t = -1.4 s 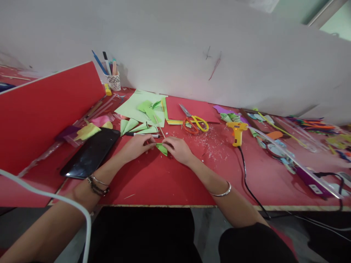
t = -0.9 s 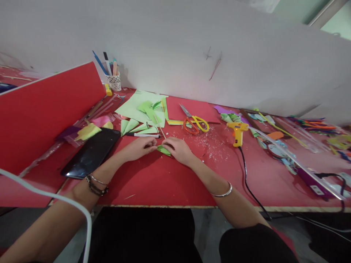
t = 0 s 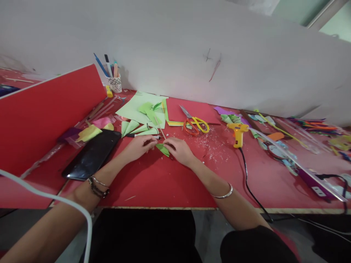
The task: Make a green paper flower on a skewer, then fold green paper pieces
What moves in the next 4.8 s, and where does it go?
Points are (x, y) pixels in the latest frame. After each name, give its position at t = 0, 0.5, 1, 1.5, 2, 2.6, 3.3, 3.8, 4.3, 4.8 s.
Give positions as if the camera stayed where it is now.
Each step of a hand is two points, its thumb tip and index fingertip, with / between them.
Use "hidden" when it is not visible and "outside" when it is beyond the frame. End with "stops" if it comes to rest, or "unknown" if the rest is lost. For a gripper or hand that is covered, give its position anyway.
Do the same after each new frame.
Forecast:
left hand: (157, 142)/(157, 145) (157, 143)/(154, 146) (155, 146)/(155, 147) (155, 145)/(155, 149) (153, 146)/(152, 148) (151, 143)/(152, 146) (152, 137)/(154, 140) (157, 142)/(159, 145) (158, 147)/(159, 150) (159, 147)/(162, 150)
right hand: (164, 145)/(162, 146) (164, 145)/(161, 146) (164, 146)/(163, 148) (164, 147)/(164, 148) (164, 147)/(165, 150) (164, 145)/(163, 147) (165, 143)/(163, 144) (161, 142)/(160, 147) (162, 150)/(163, 154) (162, 150)/(162, 152)

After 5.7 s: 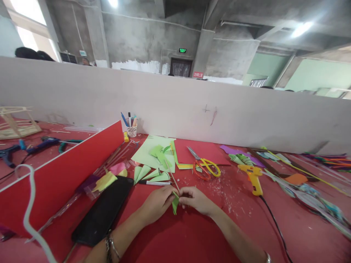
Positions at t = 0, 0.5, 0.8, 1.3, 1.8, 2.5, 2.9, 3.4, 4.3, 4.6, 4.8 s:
left hand: (174, 196)/(177, 200) (174, 196)/(179, 199) (179, 198)/(181, 197) (178, 196)/(179, 197) (177, 195)/(175, 203) (177, 197)/(174, 204) (177, 196)/(173, 205) (178, 197)/(171, 207) (174, 199)/(168, 203) (172, 197)/(169, 198) (174, 195)/(170, 196)
right hand: (178, 201)/(179, 203) (178, 201)/(179, 202) (177, 200)/(177, 202) (177, 198)/(177, 201) (178, 198)/(177, 202) (178, 199)/(178, 203) (178, 199)/(178, 202) (178, 199)/(178, 204) (176, 201)/(178, 207) (177, 198)/(179, 206) (176, 195)/(180, 206)

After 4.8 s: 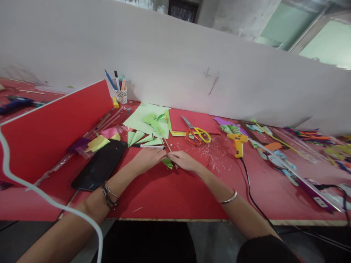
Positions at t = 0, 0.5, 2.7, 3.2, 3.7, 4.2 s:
folded green paper piece: (168, 162) (170, 160) hidden (170, 162) (168, 167) (170, 174)
left hand: (165, 156)/(162, 157) (166, 156)/(166, 155) (167, 148)/(168, 154) (168, 158)/(164, 165) (165, 161)/(157, 172) (164, 166)/(159, 169)

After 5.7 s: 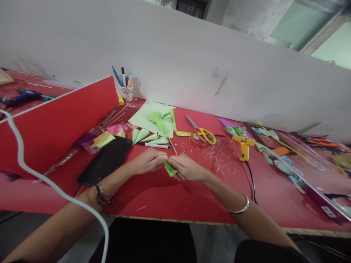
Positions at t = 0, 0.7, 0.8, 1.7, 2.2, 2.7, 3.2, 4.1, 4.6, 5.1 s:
folded green paper piece: (170, 169) (168, 165) (168, 163) (169, 155) (167, 155) (166, 161) (166, 157) (166, 155) (169, 155) (168, 152)
left hand: (167, 157)/(157, 168) (167, 153)/(158, 162) (167, 153)/(162, 160) (168, 149)/(162, 159) (167, 147)/(160, 157) (167, 161)/(164, 164) (168, 158)/(166, 159) (168, 157)/(167, 157) (166, 150)/(160, 161) unknown
right hand: (167, 162)/(173, 173) (166, 157)/(172, 169) (167, 155)/(172, 166) (170, 151)/(166, 150) (169, 153)/(164, 148) (170, 162)/(170, 168) (169, 159)/(168, 162) (169, 158)/(165, 156) (172, 155)/(168, 158) (176, 157)/(168, 144)

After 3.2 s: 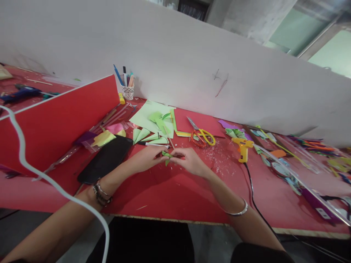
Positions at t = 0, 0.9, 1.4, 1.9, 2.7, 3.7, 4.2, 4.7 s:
folded green paper piece: (167, 157) (166, 154) (169, 155) (169, 152) (169, 156) (171, 160) (173, 157) (176, 153)
left hand: (168, 158)/(167, 159) (169, 157)/(167, 157) (167, 150)/(161, 160) unknown
right hand: (170, 159)/(168, 162) (170, 158)/(166, 156) (172, 155)/(169, 158) (176, 157)/(169, 144) (175, 164)/(167, 163) (177, 159)/(169, 158) (173, 160)/(172, 161) (177, 151)/(178, 154)

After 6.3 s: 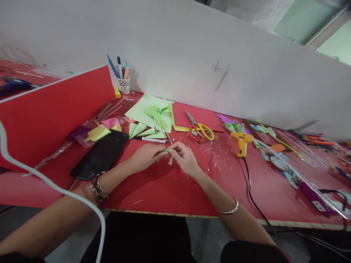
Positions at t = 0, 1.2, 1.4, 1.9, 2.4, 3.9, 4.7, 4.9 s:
folded green paper piece: (167, 151) (169, 147) (168, 148) (167, 152) (162, 158) (166, 155) (172, 156) (171, 155)
left hand: (168, 153)/(163, 159) (166, 147)/(165, 146) (166, 148)/(166, 145) (164, 152)/(171, 144) (162, 149)/(168, 143) (166, 159)/(164, 155) (159, 147)/(164, 142) (162, 149)/(164, 143)
right hand: (170, 150)/(169, 151) (170, 151)/(167, 143) (170, 152)/(168, 145) (167, 159)/(167, 150) (171, 157)/(167, 156) (171, 156)/(168, 148) (173, 150)/(169, 149) (173, 151)/(170, 149)

